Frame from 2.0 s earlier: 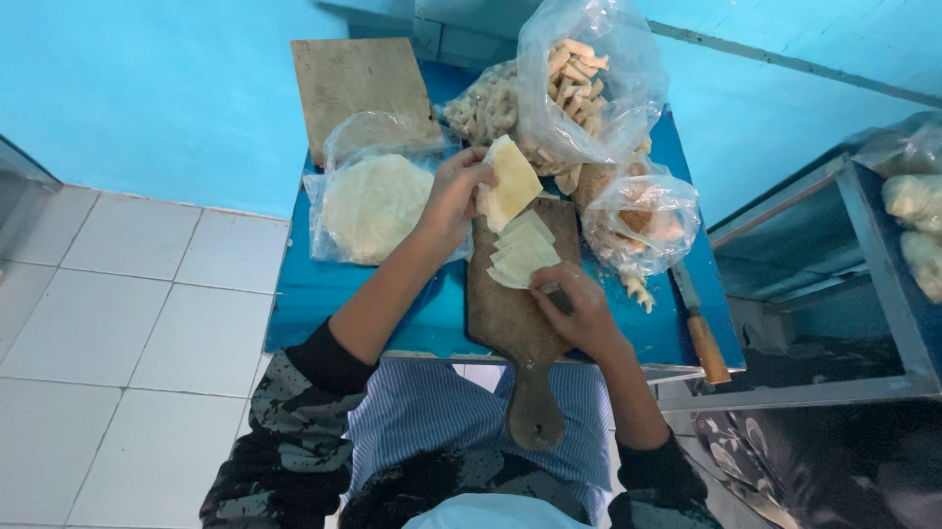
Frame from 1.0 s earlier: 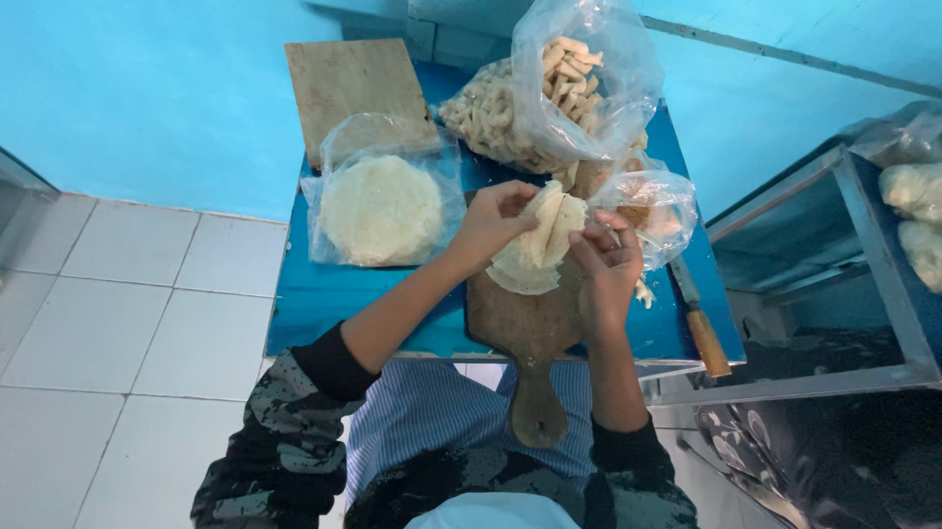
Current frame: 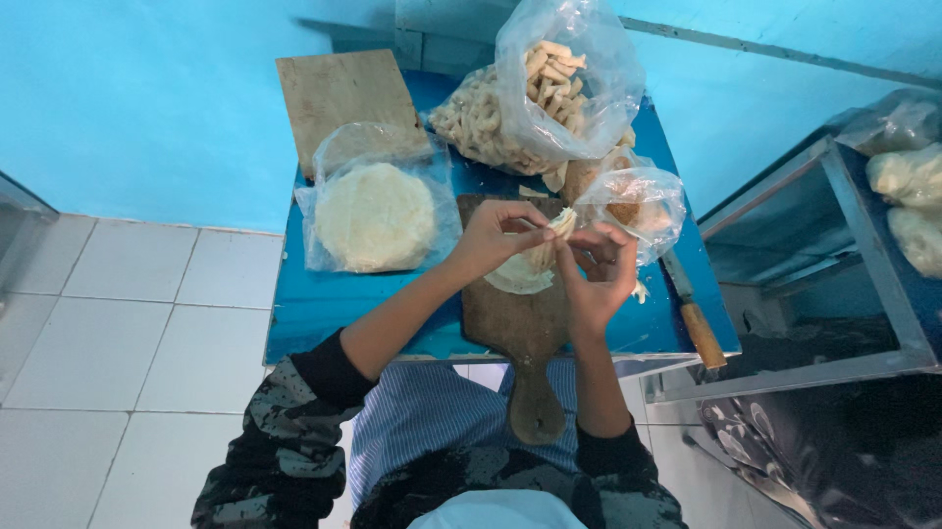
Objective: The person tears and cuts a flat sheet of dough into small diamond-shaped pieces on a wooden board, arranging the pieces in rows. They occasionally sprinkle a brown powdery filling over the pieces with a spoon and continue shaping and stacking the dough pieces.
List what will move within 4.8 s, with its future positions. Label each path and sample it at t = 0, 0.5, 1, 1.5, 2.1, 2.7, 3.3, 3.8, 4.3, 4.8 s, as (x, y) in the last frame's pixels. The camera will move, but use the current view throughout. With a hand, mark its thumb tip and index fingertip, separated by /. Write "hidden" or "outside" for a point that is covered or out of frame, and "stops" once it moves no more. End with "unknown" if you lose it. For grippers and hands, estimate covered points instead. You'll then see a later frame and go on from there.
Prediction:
stack of dough wrappers: (553, 235) (549, 235) (524, 198) (523, 194) (523, 193) (524, 194) (525, 193) (545, 210) (551, 232) (553, 235)
thin dough wedge: hidden (570, 235) (591, 246) (519, 285) (512, 294) (512, 293) (512, 293) (520, 288) stops
left hand: (549, 236)/(549, 232) (543, 226)/(547, 218) (501, 182)/(509, 183) (500, 179)/(509, 177) (500, 178)/(509, 179) (502, 177)/(511, 177) (500, 176)/(510, 176) (538, 208)/(533, 205) (550, 235)/(548, 225) (554, 256)/(546, 229)
right hand: (560, 246)/(598, 227) (584, 244)/(606, 222) (616, 255)/(628, 239) (532, 301)/(538, 278) (535, 277)/(535, 248) (529, 278)/(521, 250) (527, 277)/(522, 252) (541, 245)/(570, 225) (557, 251)/(589, 235) (561, 256)/(587, 239)

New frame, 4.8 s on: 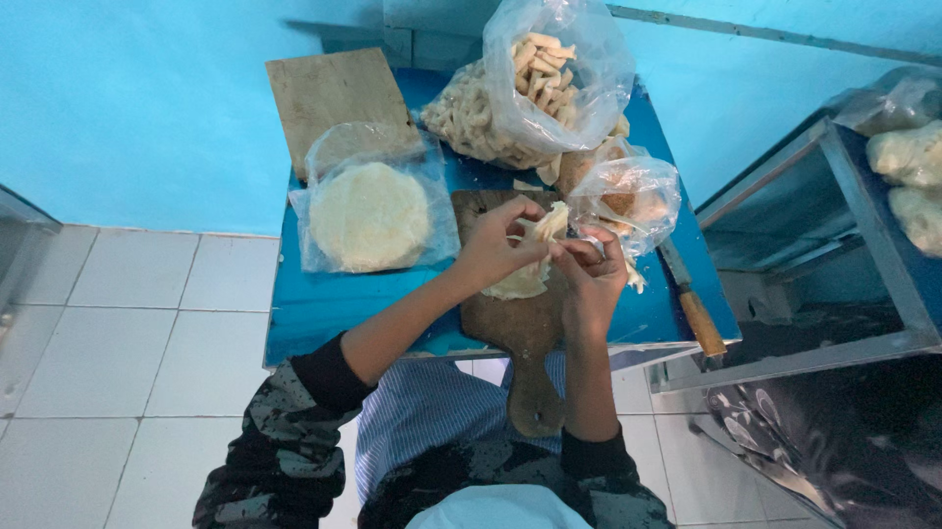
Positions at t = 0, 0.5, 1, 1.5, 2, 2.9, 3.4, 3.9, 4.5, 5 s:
stack of dough wrappers: (549, 228) (555, 233) (555, 237) (553, 243) (538, 219) (523, 192) (523, 192) (529, 198) (554, 228) (550, 238)
thin dough wedge: hidden hidden hidden hidden (575, 246) (505, 289) (503, 289) (511, 292) stops
left hand: (551, 249)/(542, 222) (552, 250)/(551, 227) (557, 253)/(554, 231) (547, 248)/(546, 233) (520, 208)/(523, 201) (503, 184)/(507, 176) (504, 185)/(508, 176) (515, 193)/(515, 184) (550, 238)/(544, 240) (549, 235)/(545, 234)
right hand: (558, 249)/(584, 230) (560, 250)/(592, 232) (567, 253)/(594, 234) (562, 254)/(594, 235) (604, 259)/(618, 247) (527, 309)/(537, 283) (526, 304)/(525, 283) (540, 307)/(551, 279) (545, 257)/(588, 228) (568, 251)/(600, 226)

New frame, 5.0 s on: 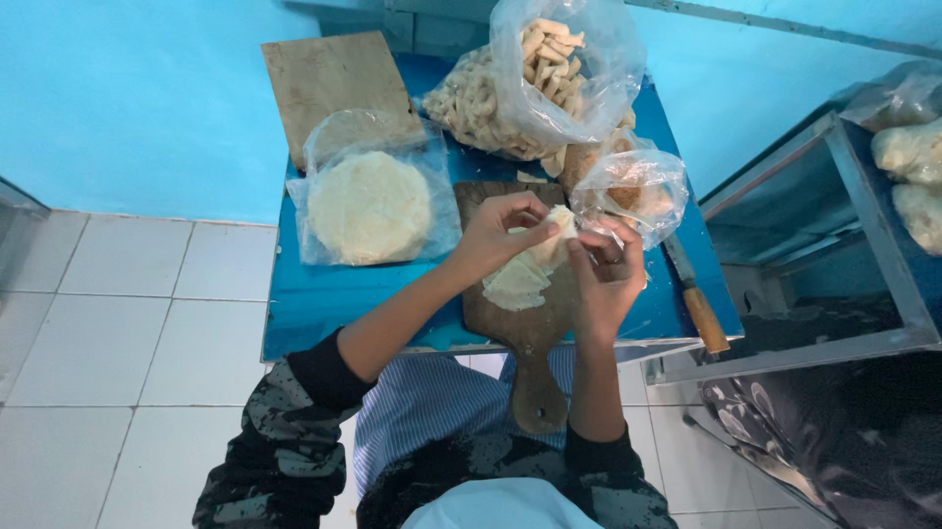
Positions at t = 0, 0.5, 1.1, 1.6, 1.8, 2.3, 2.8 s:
stack of dough wrappers: (553, 232) (545, 221) (515, 181) stops
thin dough wedge: hidden (583, 242) (514, 305) (521, 313) stops
left hand: (553, 229)/(548, 227) (528, 198)/(529, 203) (486, 158)/(493, 163) stops
right hand: (572, 245)/(604, 221) (611, 250)/(621, 230) (534, 317)/(537, 302) (577, 320)/(570, 293) (649, 302)/(635, 269) (604, 310)/(585, 288) (557, 307)/(533, 282)

